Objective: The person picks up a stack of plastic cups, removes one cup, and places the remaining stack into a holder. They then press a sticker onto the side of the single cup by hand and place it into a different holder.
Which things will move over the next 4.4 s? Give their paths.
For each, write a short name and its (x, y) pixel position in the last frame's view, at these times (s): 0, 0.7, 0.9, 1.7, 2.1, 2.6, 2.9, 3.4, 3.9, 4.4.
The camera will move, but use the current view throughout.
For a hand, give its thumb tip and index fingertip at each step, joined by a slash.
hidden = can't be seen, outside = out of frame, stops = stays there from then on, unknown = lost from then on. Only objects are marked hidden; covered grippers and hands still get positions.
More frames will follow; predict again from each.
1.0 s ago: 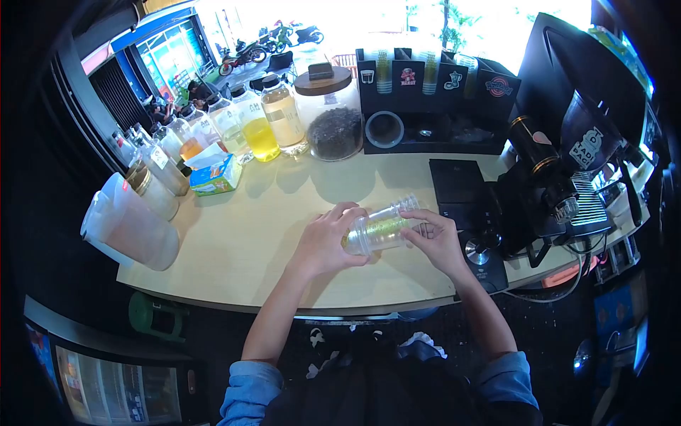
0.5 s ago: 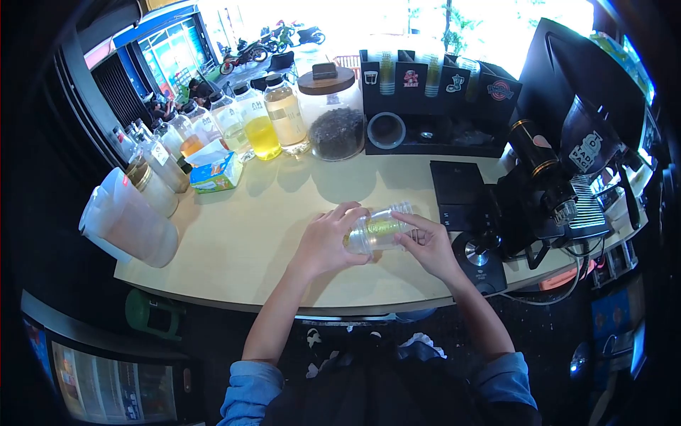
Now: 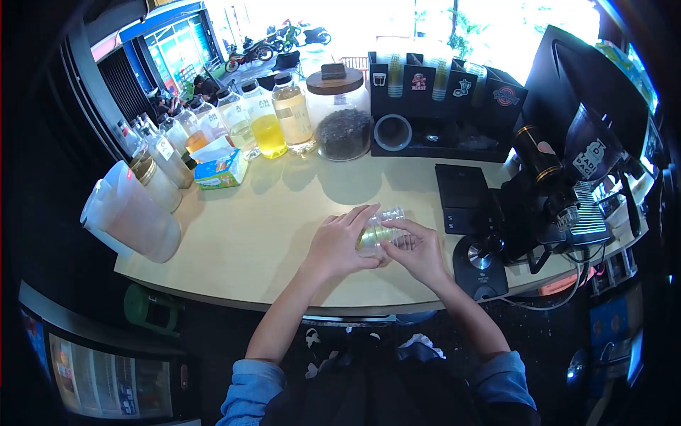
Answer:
stack of clear plastic cups: (379, 232) (395, 231) (392, 231) (384, 224) (401, 222) (420, 220) (391, 204) (372, 162) (402, 110) (484, 36)
left hand: (380, 260)/(376, 207) (375, 258)/(377, 219) (376, 260)/(376, 211) (364, 247)/(353, 210) (393, 242)/(374, 207) (411, 237)/(386, 203) (379, 216)/(359, 184) (342, 155)/(337, 143) (399, 102)/(376, 85) (492, 28)/outside
right hand: (385, 245)/(384, 223) (410, 238)/(408, 216) (404, 238)/(402, 216) (410, 231)/(409, 206) (419, 227)/(424, 201) (440, 215)/(454, 186) (416, 211)/(440, 177) (386, 169)/(426, 140) (414, 136)/(448, 116) (457, 123)/(482, 87)

